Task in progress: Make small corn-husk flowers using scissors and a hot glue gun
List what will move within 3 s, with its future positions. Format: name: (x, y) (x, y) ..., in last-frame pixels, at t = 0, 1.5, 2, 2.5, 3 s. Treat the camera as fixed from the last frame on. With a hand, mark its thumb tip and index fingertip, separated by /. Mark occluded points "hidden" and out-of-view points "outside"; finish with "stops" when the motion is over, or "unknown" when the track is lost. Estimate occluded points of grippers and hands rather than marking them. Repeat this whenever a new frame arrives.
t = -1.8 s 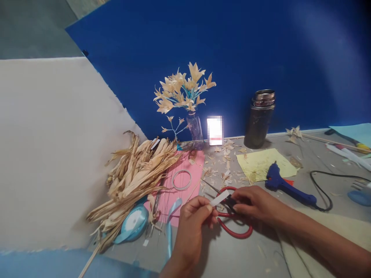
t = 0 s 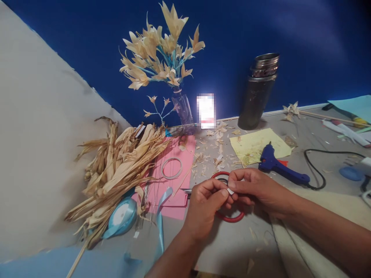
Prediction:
left hand: (232, 191)/(230, 195) (232, 191)/(231, 196) (228, 193)/(229, 195) (224, 187)/(228, 192) (228, 192)/(228, 195)

